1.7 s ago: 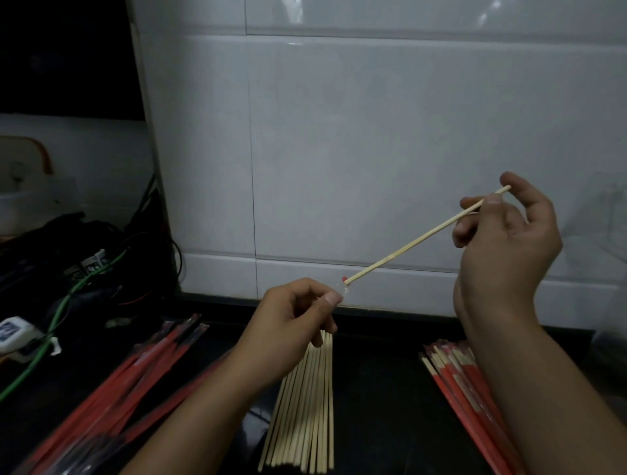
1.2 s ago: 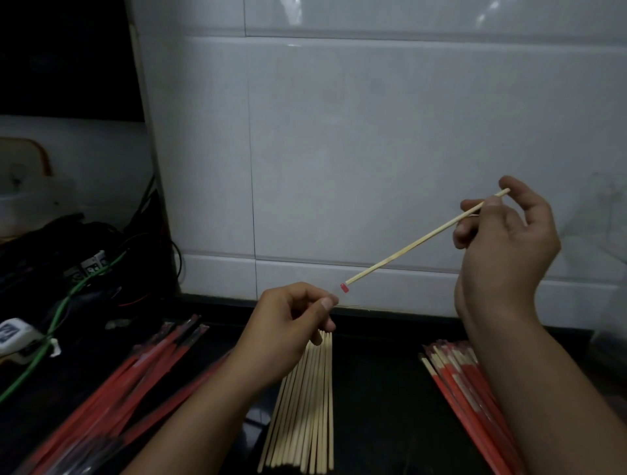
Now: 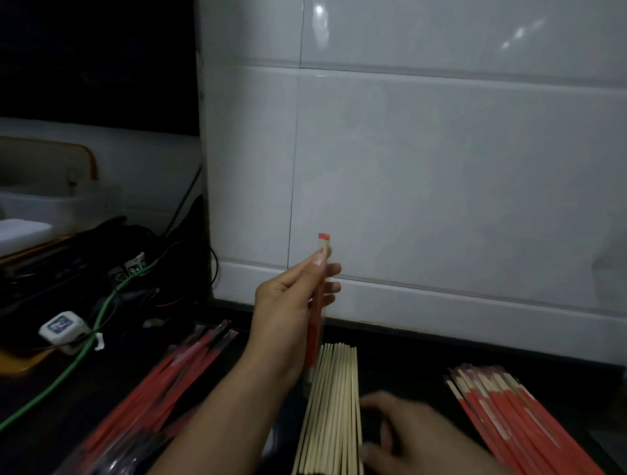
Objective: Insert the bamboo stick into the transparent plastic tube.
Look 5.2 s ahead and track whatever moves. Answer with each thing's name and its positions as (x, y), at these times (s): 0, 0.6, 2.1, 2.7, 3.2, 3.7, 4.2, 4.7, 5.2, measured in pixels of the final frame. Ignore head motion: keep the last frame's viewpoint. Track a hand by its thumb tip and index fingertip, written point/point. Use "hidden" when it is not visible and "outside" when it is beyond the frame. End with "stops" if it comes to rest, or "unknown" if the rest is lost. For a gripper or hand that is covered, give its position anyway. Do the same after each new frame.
red and clear plastic sleeve: (315, 318) (310, 337) (379, 304) (370, 305) (345, 341) (361, 301) (375, 338) (397, 332) (404, 343)
bamboo stick: (316, 313) (310, 337) (376, 309) (359, 325) (345, 341) (361, 301) (375, 338) (397, 332) (404, 343)
bamboo stick: (358, 406) (360, 405) (473, 251) (437, 260) (391, 257) (362, 295) (375, 333) (398, 327) (405, 339)
left hand: (322, 258)/(336, 252) (323, 263)/(331, 255) (367, 313)/(380, 306) (362, 313)/(375, 308) (376, 276)/(387, 277) (380, 222)/(393, 223) (414, 253)/(408, 233) (421, 299)/(425, 294) (412, 304)/(423, 303)
right hand: (349, 439)/(340, 390) (349, 437)/(342, 379) (534, 220)/(518, 216) (488, 226)/(519, 193) (441, 183)/(437, 168) (388, 180)/(381, 177) (396, 189)/(403, 203) (419, 182)/(414, 196) (464, 151)/(446, 170)

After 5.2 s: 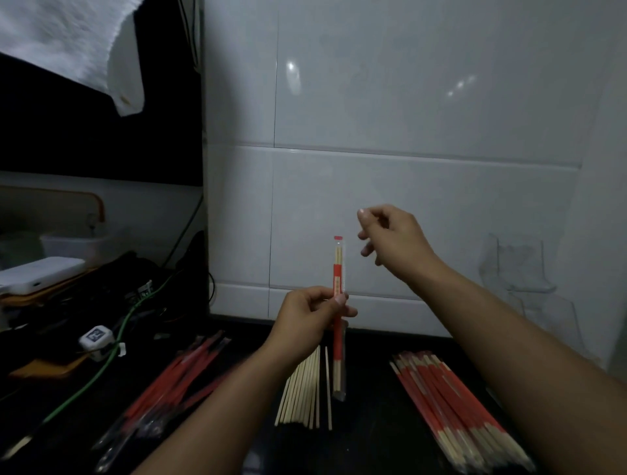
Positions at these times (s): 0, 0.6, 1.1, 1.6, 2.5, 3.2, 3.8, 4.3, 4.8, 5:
red and clear plastic sleeve: (338, 318) (433, 389) hidden hidden hidden hidden hidden hidden hidden hidden
bamboo stick: (338, 318) (433, 389) hidden hidden hidden hidden hidden hidden hidden hidden
bamboo stick: (339, 316) (434, 389) hidden hidden hidden hidden hidden hidden hidden hidden
red and clear plastic sleeve: hidden hidden hidden (281, 323) (291, 336) (310, 275) (315, 283) (295, 342) (302, 332) (301, 332)
bamboo stick: (328, 388) (328, 388) (328, 388) (334, 374) (384, 221) (372, 229) (367, 234) (329, 265) (302, 333) (301, 333)
left hand: (341, 295)/(349, 295) (308, 340)/(309, 340) (247, 355)/(248, 347) (281, 326)/(285, 332) (300, 289)/(310, 272) (307, 275)/(315, 275) (312, 282)/(322, 279) (316, 276)/(328, 273) (308, 272)/(316, 268) (308, 275)/(316, 271)
right hand: (359, 209)/(356, 217) (413, 356)/(427, 368) (344, 394)/(355, 389) (340, 397)/(343, 390) (419, 193)/(406, 201) (409, 200)/(394, 207) (398, 198)/(385, 209) (357, 240)/(363, 198) (341, 316)/(342, 318) (316, 414)/(324, 402)

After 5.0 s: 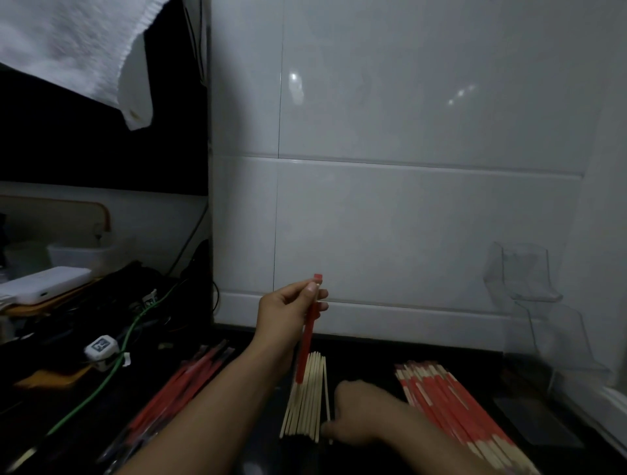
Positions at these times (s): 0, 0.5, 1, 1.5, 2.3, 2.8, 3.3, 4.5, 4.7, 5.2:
red and clear plastic sleeve: (306, 343) (299, 347) (295, 352) (288, 356) (307, 338) (305, 343) (298, 365) (316, 340) (327, 357) (335, 351)
bamboo stick: (306, 343) (299, 347) (295, 352) (288, 356) (307, 338) (305, 343) (298, 365) (316, 340) (327, 357) (335, 351)
bamboo stick: (327, 400) (346, 381) (388, 224) (392, 257) (396, 263) (399, 263) (396, 266) (318, 334) (327, 347) (336, 349)
left hand: (312, 285)/(320, 281) (306, 288)/(313, 284) (307, 294)/(315, 290) (309, 303)/(320, 297) (317, 309)/(329, 301) (321, 310)/(331, 304) (324, 312)/(333, 307) (322, 290)/(330, 285) (324, 290)/(332, 286) (338, 293)/(333, 257)
right hand: (322, 426)/(329, 414) (356, 403)/(362, 387) (417, 234)/(418, 235) (448, 222)/(439, 227) (453, 226)/(445, 232) (454, 226)/(446, 231) (450, 227)/(443, 233) (335, 287)/(331, 286) (332, 283)/(330, 286) (341, 283)/(338, 288)

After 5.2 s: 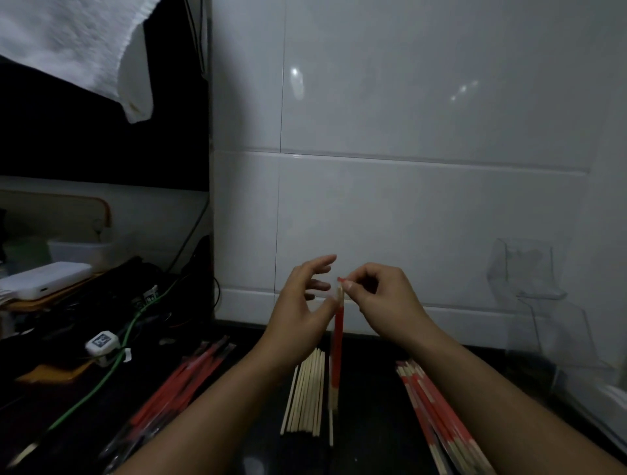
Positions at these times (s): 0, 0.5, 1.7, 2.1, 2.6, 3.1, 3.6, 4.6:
red and clear plastic sleeve: hidden hidden hidden (236, 353) (252, 363) (320, 309) (320, 309) (328, 319)
bamboo stick: (330, 402) (330, 402) (330, 402) (328, 393) (347, 377) (378, 334) (418, 294) (404, 302)
left hand: (341, 290)/(336, 253) (351, 317)/(355, 313) (252, 359)/(253, 355) (228, 369)/(239, 345) (256, 366)/(242, 363) (318, 317)/(317, 301) (318, 308)/(321, 306) (324, 314)/(330, 310)
right hand: (344, 280)/(341, 285) (366, 270)/(364, 280) (336, 397)/(343, 386) (327, 404)/(335, 413) (360, 390)/(367, 397) (401, 334)/(397, 335) (468, 277)/(446, 284) (451, 283)/(432, 290)

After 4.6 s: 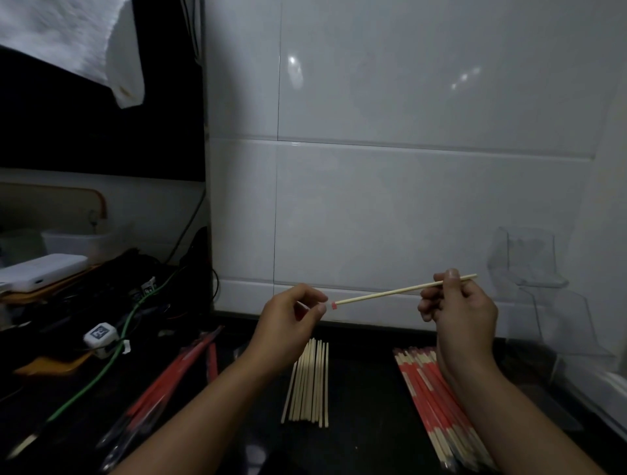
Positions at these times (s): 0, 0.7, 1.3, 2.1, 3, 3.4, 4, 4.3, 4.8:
red and clear plastic sleeve: (327, 309) (332, 320) (303, 331) (267, 394) (322, 310) (336, 310) (337, 316) (302, 356) (289, 375)
bamboo stick: (406, 290) (364, 304) (306, 320) (267, 389) hidden hidden hidden hidden (289, 375)
bamboo stick: (327, 385) (327, 385) (327, 385) (334, 381) (406, 288) (420, 288) (418, 290) stops
left hand: (323, 304)/(329, 300) (336, 315)/(342, 303) (309, 272)/(306, 262) (268, 291)/(282, 289) (317, 308)/(327, 304) (333, 311)/(340, 311) (333, 317)/(340, 317) stops
right hand: (453, 271)/(433, 278) (405, 276)/(389, 283) (348, 354)/(346, 338) (339, 406)/(344, 407) (476, 260)/(459, 263) (505, 259)/(483, 264) (499, 262)/(478, 268) (494, 264)/(474, 272) (504, 264)/(482, 271)

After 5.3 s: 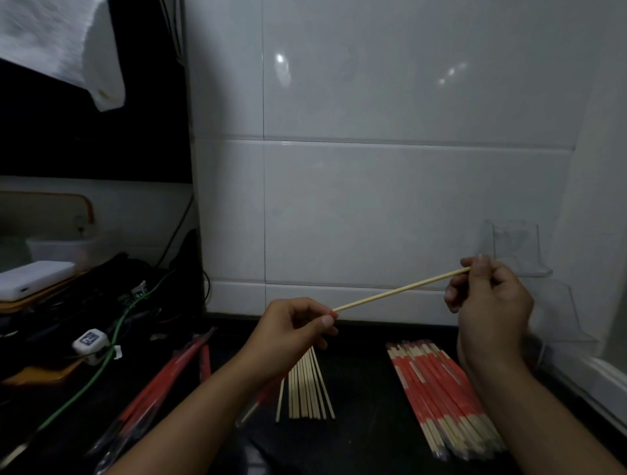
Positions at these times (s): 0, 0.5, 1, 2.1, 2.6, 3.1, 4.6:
red and clear plastic sleeve: (284, 372) (289, 376) (293, 373) (319, 337) (326, 347) (333, 373) (428, 378)
bamboo stick: (284, 372) (289, 376) (293, 373) (319, 337) (326, 347) (333, 373) (428, 378)
bamboo stick: (405, 289) (404, 290) (404, 291) (320, 335) (326, 345) (333, 371) (429, 378)
left hand: (328, 319)/(337, 319) (329, 321)/(333, 321) (329, 320)/(339, 321) (316, 273)/(325, 262) (321, 282)/(327, 264) (329, 310)/(334, 300) (324, 376)/(318, 357)
right hand: (483, 255)/(462, 264) (483, 257)/(462, 265) (476, 256)/(457, 265) (330, 305)/(324, 297) (340, 278)/(335, 280) (338, 318)/(333, 318) (422, 383)/(424, 375)

